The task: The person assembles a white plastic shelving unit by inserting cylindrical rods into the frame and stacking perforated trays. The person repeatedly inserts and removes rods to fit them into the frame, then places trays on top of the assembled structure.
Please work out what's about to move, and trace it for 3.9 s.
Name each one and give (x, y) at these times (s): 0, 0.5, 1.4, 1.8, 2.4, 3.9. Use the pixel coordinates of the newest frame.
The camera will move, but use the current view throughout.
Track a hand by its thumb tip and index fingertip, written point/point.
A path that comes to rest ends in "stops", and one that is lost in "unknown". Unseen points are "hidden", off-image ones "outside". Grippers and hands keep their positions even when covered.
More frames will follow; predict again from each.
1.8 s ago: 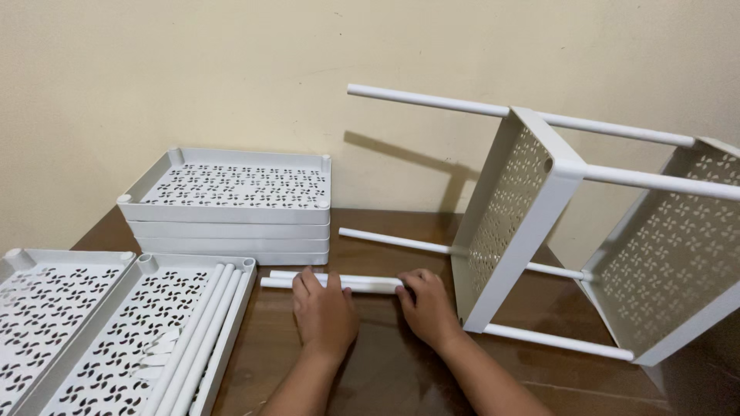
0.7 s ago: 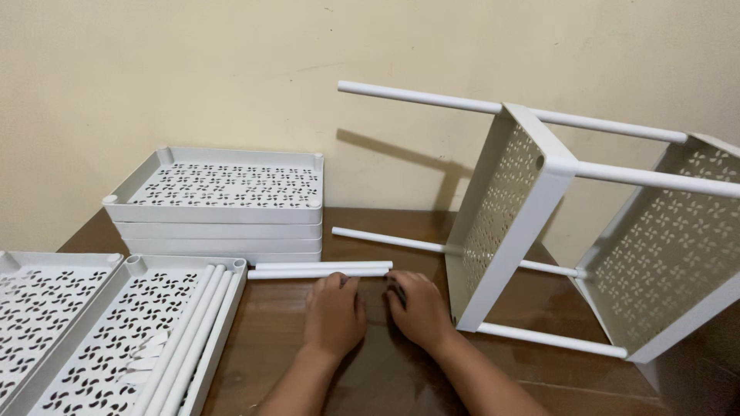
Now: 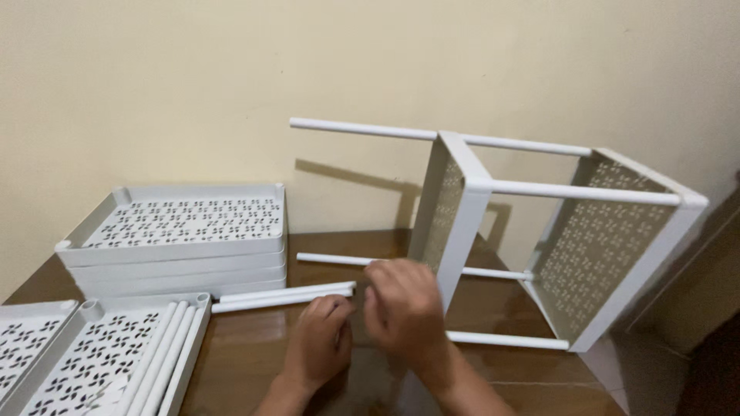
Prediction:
white two-tray shelf frame: (532, 240) (535, 241) (531, 242) (549, 244) (563, 257) (508, 276)
white plastic rod: (363, 128) (372, 129) (357, 130) (361, 139) (363, 159) (328, 270)
white plastic rod: (350, 260) (357, 261) (351, 244) (362, 239) (367, 228) (361, 174)
left hand: (345, 323)/(351, 310) (374, 341)/(382, 330) (476, 182)/(479, 193) (490, 213)/(497, 210) (517, 264)/(519, 253) (423, 346)/(427, 335)
right hand: (374, 291)/(371, 270) (463, 175)/(474, 171) (476, 232)/(478, 201) (497, 264)/(517, 205) (524, 295)/(540, 255) (462, 319)/(457, 304)

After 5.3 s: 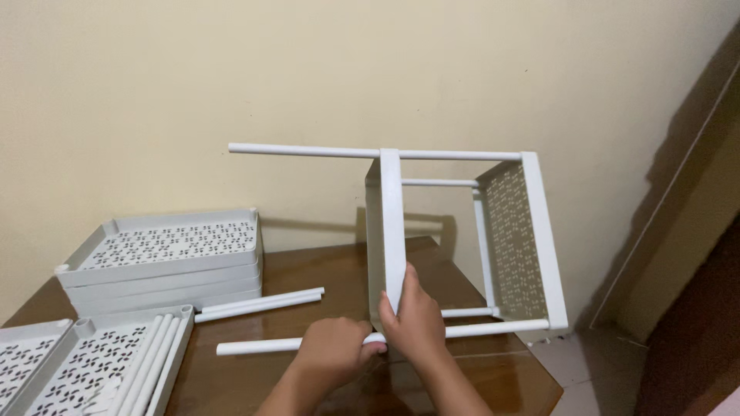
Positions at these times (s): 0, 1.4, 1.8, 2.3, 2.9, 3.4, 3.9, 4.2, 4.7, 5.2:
white two-tray shelf frame: (457, 245) (445, 250) (446, 242) (443, 242) (441, 244) (444, 245) (446, 236) stops
white plastic rod: (298, 344) (295, 344) (290, 342) (287, 345) (290, 347) (291, 346) (289, 354) stops
white plastic rod: (304, 150) (279, 207) (283, 186) (273, 188) hidden hidden (278, 177) (282, 179) (281, 189) (288, 182)
left hand: (384, 347)/(363, 345) (349, 345)/(343, 333) (348, 344)/(343, 339) (351, 347)/(339, 340) (348, 346)/(342, 340) (351, 346)/(342, 339) (352, 350)/(341, 349) (351, 349)/(344, 345) (361, 353)/(343, 353) (360, 352)/(346, 350)
right hand: (383, 294)/(404, 258) (358, 328)/(366, 310) (355, 333)/(367, 326) (352, 333)/(364, 326) (355, 333)/(370, 330) (356, 333)/(369, 329) (355, 337)/(370, 330) (355, 335)/(368, 328) (356, 341)/(370, 336) (357, 341)/(367, 333)

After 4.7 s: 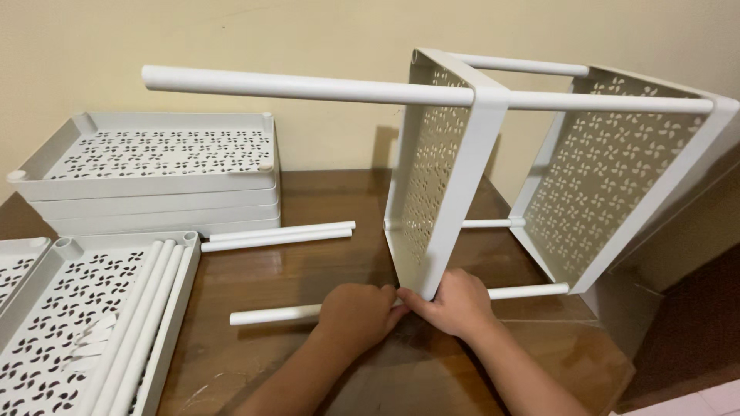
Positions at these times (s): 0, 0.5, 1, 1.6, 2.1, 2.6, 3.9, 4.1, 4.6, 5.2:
white two-tray shelf frame: (534, 173) (539, 171) (538, 167) (539, 164) (541, 165) (541, 166) (526, 167) (521, 166) (522, 174) (526, 173)
white plastic rod: (314, 311) (313, 306) (313, 310) (319, 306) (323, 310) (322, 310) (297, 268) (284, 265) (281, 258) (278, 256)
white plastic rod: (309, 88) (317, 79) (295, 81) (306, 75) (306, 80) (360, 78) (318, 84) (309, 93) (321, 114) (307, 113)
left hand: (407, 308)/(383, 306) (406, 307)/(387, 303) (407, 307)/(385, 306) (408, 302)/(384, 303) (411, 306)/(383, 309) (410, 307)/(377, 313) (335, 282)/(335, 271) (308, 273)/(311, 261) (314, 272)/(310, 264) (325, 273)/(316, 263)
right hand: (403, 295)/(416, 289) (405, 295)/(414, 285) (405, 295)/(415, 282) (406, 293)/(420, 280) (405, 293)/(420, 280) (408, 291)/(420, 281) (400, 295)/(416, 285) (398, 296)/(413, 277) (402, 296)/(423, 274) (363, 338)/(368, 302)

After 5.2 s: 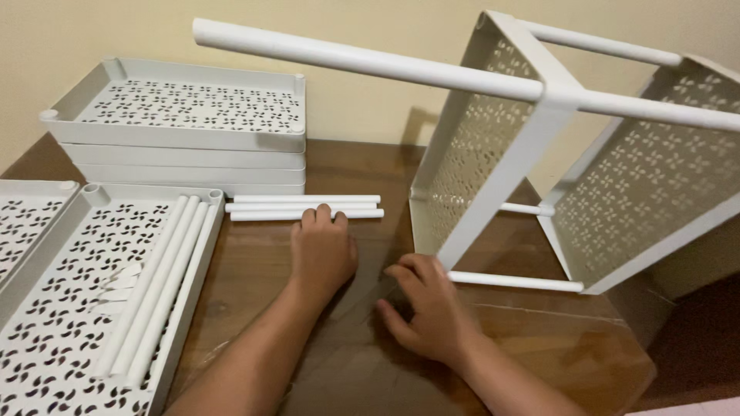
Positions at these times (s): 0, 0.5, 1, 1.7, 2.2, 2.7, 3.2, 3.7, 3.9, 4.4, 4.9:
white two-tray shelf frame: (572, 156) (572, 156) (572, 156) (572, 156) (557, 166) (552, 160) (550, 152) (549, 153) (546, 152) (543, 154) (555, 159)
white plastic rod: (370, 61) (370, 61) (370, 61) (370, 61) (358, 50) (352, 49) (347, 43) (344, 44) (342, 38) (318, 64) (356, 100)
left hand: (346, 239)/(338, 228) (350, 237)/(338, 229) (352, 238)/(343, 231) (406, 231)/(410, 224) (478, 103)/(470, 63) (489, 83)/(437, 74) (494, 77)/(426, 86) (485, 78)/(454, 69) (480, 77)/(445, 82) (450, 102)/(409, 100) (472, 88)/(451, 78)
right hand: (383, 306)/(392, 272) (366, 320)/(370, 269) (367, 322)/(369, 276) (426, 268)/(433, 262) (513, 48)/(535, 17) (505, 28)/(505, 58) (504, 25)/(494, 51) (503, 30)/(492, 47) (500, 34)/(492, 53) (496, 39)/(491, 53) (514, 50)/(526, 72)

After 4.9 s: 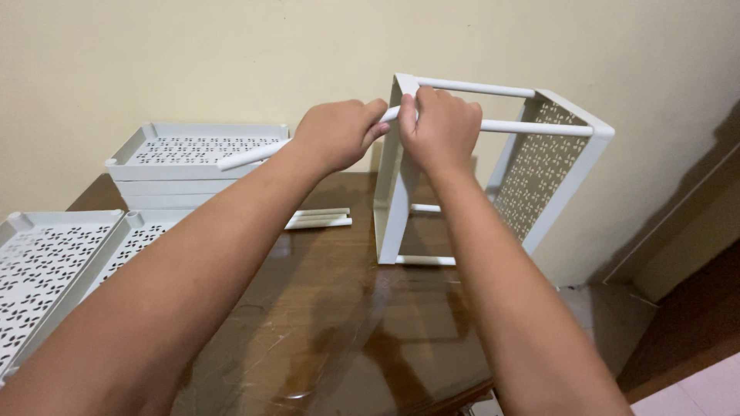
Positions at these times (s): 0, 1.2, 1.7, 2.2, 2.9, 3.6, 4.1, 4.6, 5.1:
white plastic rod: (310, 140) (268, 251) (281, 242) (275, 237) (278, 235) (275, 235) (276, 230) (272, 226) (271, 226)
left hand: (385, 125)/(373, 120) (304, 260)/(322, 239) (279, 262)/(264, 232) (271, 254)/(246, 225) (275, 249)/(232, 222) (275, 249)/(226, 222) (257, 250)/(227, 223) stops
right hand: (407, 100)/(420, 112) (336, 258)/(327, 245) (341, 252)/(347, 232) (330, 242)/(345, 219) (328, 237)/(337, 218) (326, 235)/(341, 216) (326, 239)/(339, 220) (331, 237)/(348, 214) (335, 241)/(352, 214)

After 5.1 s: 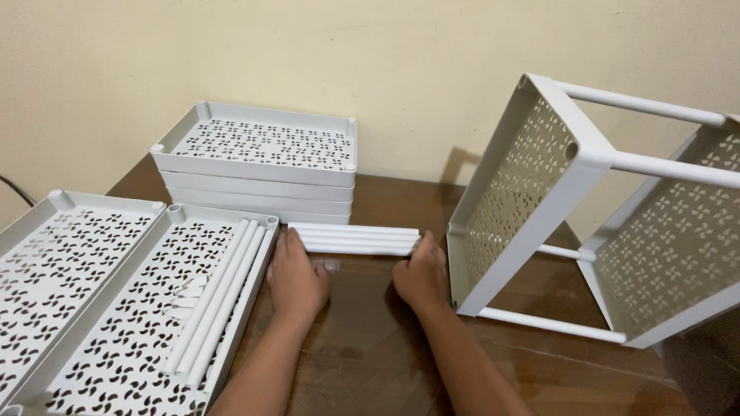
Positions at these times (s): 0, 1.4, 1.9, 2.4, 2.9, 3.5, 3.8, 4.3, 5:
white two-tray shelf frame: (599, 210) (599, 210) (599, 210) (597, 217) (576, 216) (579, 216) (577, 210) (576, 211) (582, 216)
white plastic rod: (351, 250) (353, 252) (323, 256) stops
left hand: (319, 263)/(288, 228) (327, 265)/(297, 226) (375, 276)/(381, 246) (540, 243)/(552, 185) (569, 180)/(574, 113) (566, 167)/(561, 105) (577, 164)/(560, 102) (564, 164)/(557, 101) (576, 160)/(561, 99)
right hand: (408, 261)/(431, 231) (412, 256)/(433, 231) (418, 250)/(414, 230) (615, 171)/(621, 145) (580, 128)/(587, 170) (582, 151)/(589, 169) (583, 147)/(602, 160) (575, 114)/(578, 148) (577, 139)/(580, 154)

